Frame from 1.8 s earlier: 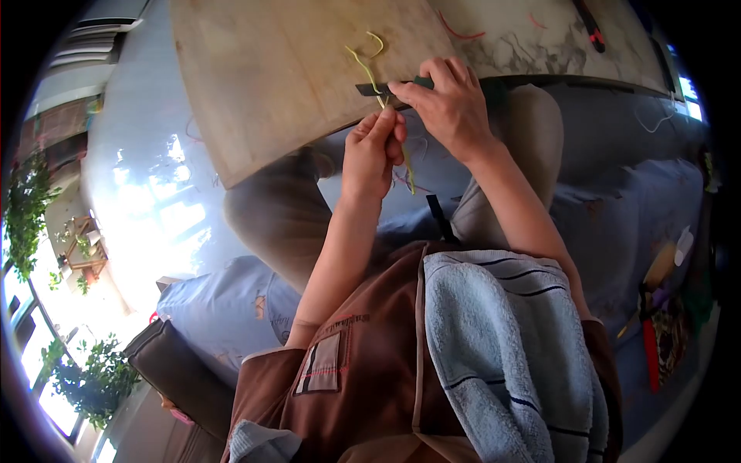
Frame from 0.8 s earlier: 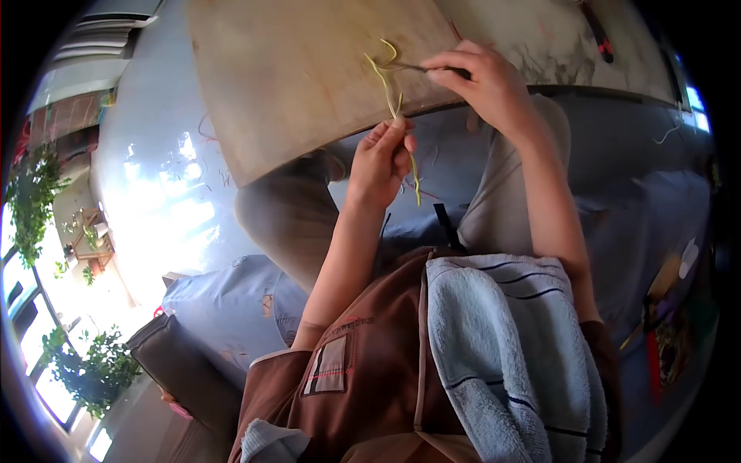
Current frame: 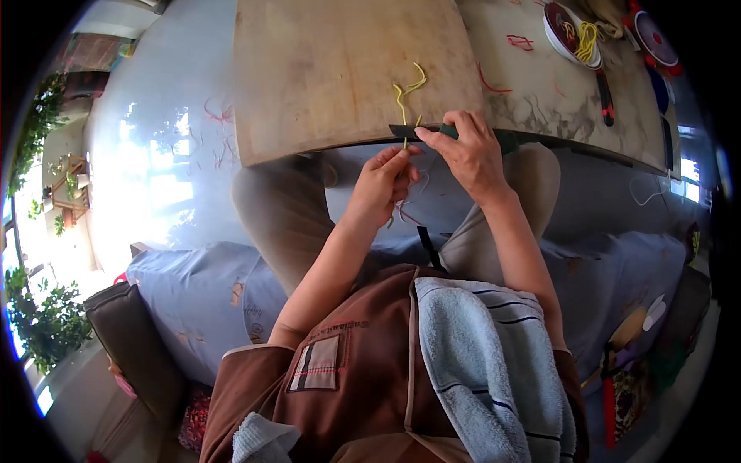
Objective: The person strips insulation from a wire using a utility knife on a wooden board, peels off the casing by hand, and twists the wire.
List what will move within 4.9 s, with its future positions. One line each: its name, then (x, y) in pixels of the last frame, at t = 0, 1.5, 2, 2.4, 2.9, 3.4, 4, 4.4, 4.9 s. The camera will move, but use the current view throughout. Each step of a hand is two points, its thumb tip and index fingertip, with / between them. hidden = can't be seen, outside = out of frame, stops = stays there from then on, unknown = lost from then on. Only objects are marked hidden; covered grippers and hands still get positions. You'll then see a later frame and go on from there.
green utility knife: (447, 132) (455, 126) (466, 111) (461, 131) (464, 139) (457, 131) (463, 136) (460, 127) (463, 105)
yellow insulated wire: (405, 146) (410, 135) (418, 142) (420, 138) (420, 141) (419, 137) (425, 141) (423, 135) (428, 138)
left hand: (404, 151)/(417, 156) (407, 136)/(415, 141) (415, 144)/(425, 147) (418, 140)/(429, 142) (418, 141)/(428, 144) (421, 139)/(431, 141) stops
right hand: (442, 143)/(426, 131) (446, 134)/(434, 121) (456, 113)/(450, 103) (452, 143)/(441, 132) (455, 149)/(445, 137) (444, 142)/(438, 129) (450, 148)/(443, 135) (447, 141)/(441, 127) (454, 111)/(447, 98)

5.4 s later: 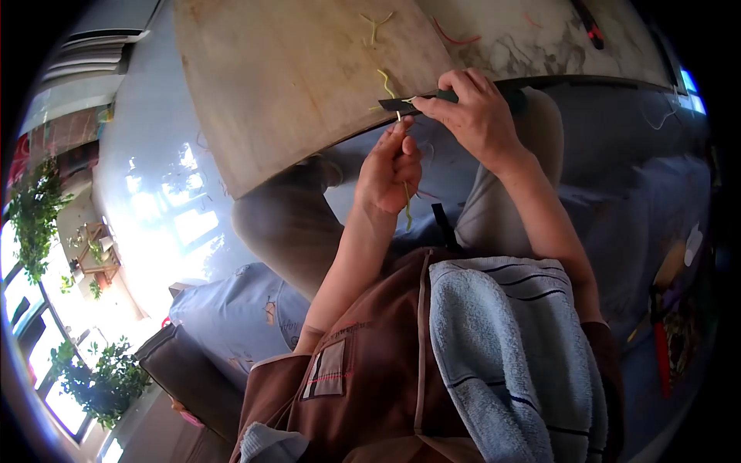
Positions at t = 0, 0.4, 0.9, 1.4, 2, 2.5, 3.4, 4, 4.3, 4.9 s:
green utility knife: (447, 97) (444, 99) (435, 95) (429, 89) (432, 83) (435, 80) (470, 119) (470, 89) (459, 99) (455, 100)
right hand: (439, 112)/(427, 103) (436, 113)/(426, 106) (422, 110)/(414, 101) (419, 109)/(409, 97) (427, 98)/(415, 90) (434, 74)/(430, 67) (479, 112)/(460, 110) (469, 105)/(462, 79) (457, 115)/(433, 99) (451, 115)/(432, 102)

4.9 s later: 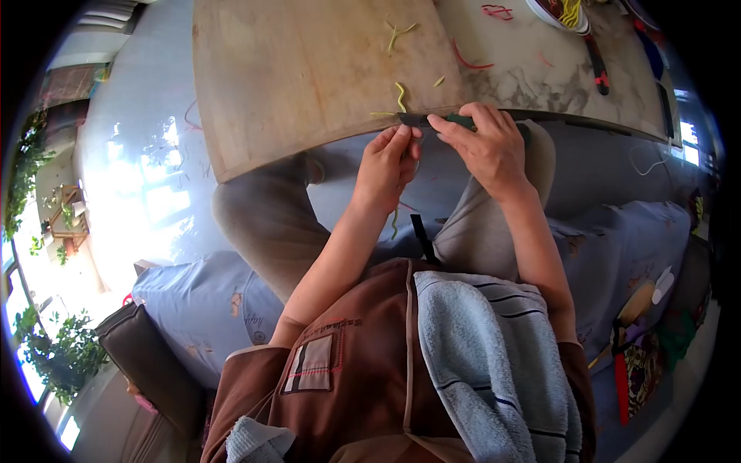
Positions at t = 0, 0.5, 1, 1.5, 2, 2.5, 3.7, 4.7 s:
green utility knife: (460, 122) (457, 115) (451, 111) (468, 108) (449, 112) (448, 92) (453, 102) (460, 111)
right hand: (452, 135)/(438, 120) (439, 128)/(432, 116) (437, 119)/(426, 108) (448, 107)/(445, 95) (431, 123)/(425, 107) (427, 98)/(423, 91) (438, 109)/(431, 95) (445, 122)/(437, 110)

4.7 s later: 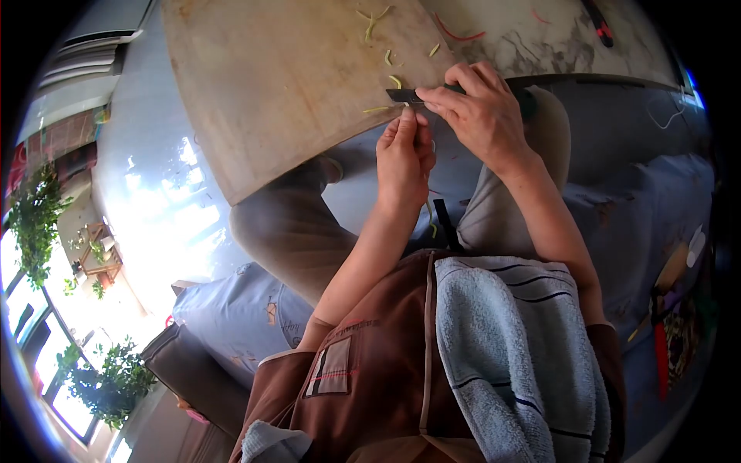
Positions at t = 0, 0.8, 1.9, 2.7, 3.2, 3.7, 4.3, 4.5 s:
green utility knife: (455, 93) (433, 48) (383, 36) stops
yellow insulated wire: (408, 108) (409, 111) (452, 249) (432, 403) (411, 276) (398, 250) (422, 191) (425, 246)
left hand: (405, 109)/(421, 123) (405, 111)/(417, 123) (351, 212)/(349, 181) (392, 409)/(389, 386) (369, 273)/(383, 256) (400, 255)/(410, 204) (267, 278)/(282, 280) (288, 271)/(305, 270)
right hand: (442, 106)/(431, 96) (407, 63)/(397, 53) (414, 213)/(416, 203) (418, 379)/(421, 380) (436, 276)/(430, 255) (392, 275)/(374, 246) (641, 75)/(620, 63) unknown

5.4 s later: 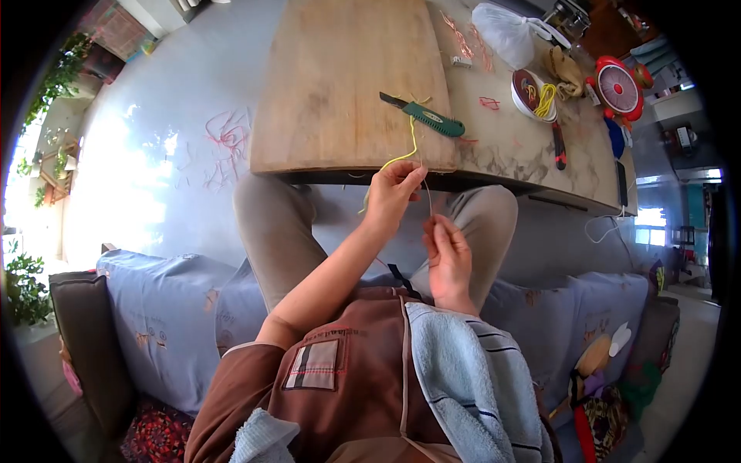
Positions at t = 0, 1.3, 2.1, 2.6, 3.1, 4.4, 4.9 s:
green utility knife: (424, 115) (447, 149) (443, 170) (437, 167) (438, 165) (450, 160) (449, 155)
left hand: (421, 169)/(422, 168) (406, 165)/(412, 170) (402, 167)/(410, 171) (406, 169)/(413, 174) stops
right hand: (440, 228)/(437, 219) (447, 166)/(452, 142) (442, 182)/(432, 166) (435, 178)/(428, 161) (441, 177)/(432, 162) (453, 170)/(439, 158) (443, 163)/(439, 148)

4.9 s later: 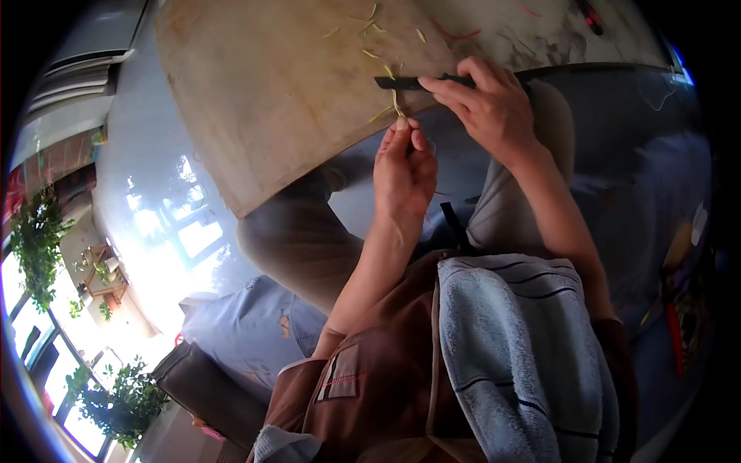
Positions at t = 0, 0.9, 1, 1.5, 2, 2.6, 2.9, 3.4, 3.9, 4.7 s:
green utility knife: (449, 82) (443, 91) (434, 64) (448, 91) (447, 88) (446, 84) (446, 88) (443, 82) (436, 70) (391, 25)
right hand: (446, 95)/(429, 80) (440, 102)/(427, 89) (422, 76)/(413, 61) (444, 105)/(434, 89) (445, 104)/(432, 88) (445, 97)/(431, 82) (444, 102)/(433, 87) (445, 96)/(432, 81) (434, 83)/(414, 67) (373, 35)/(362, 25)

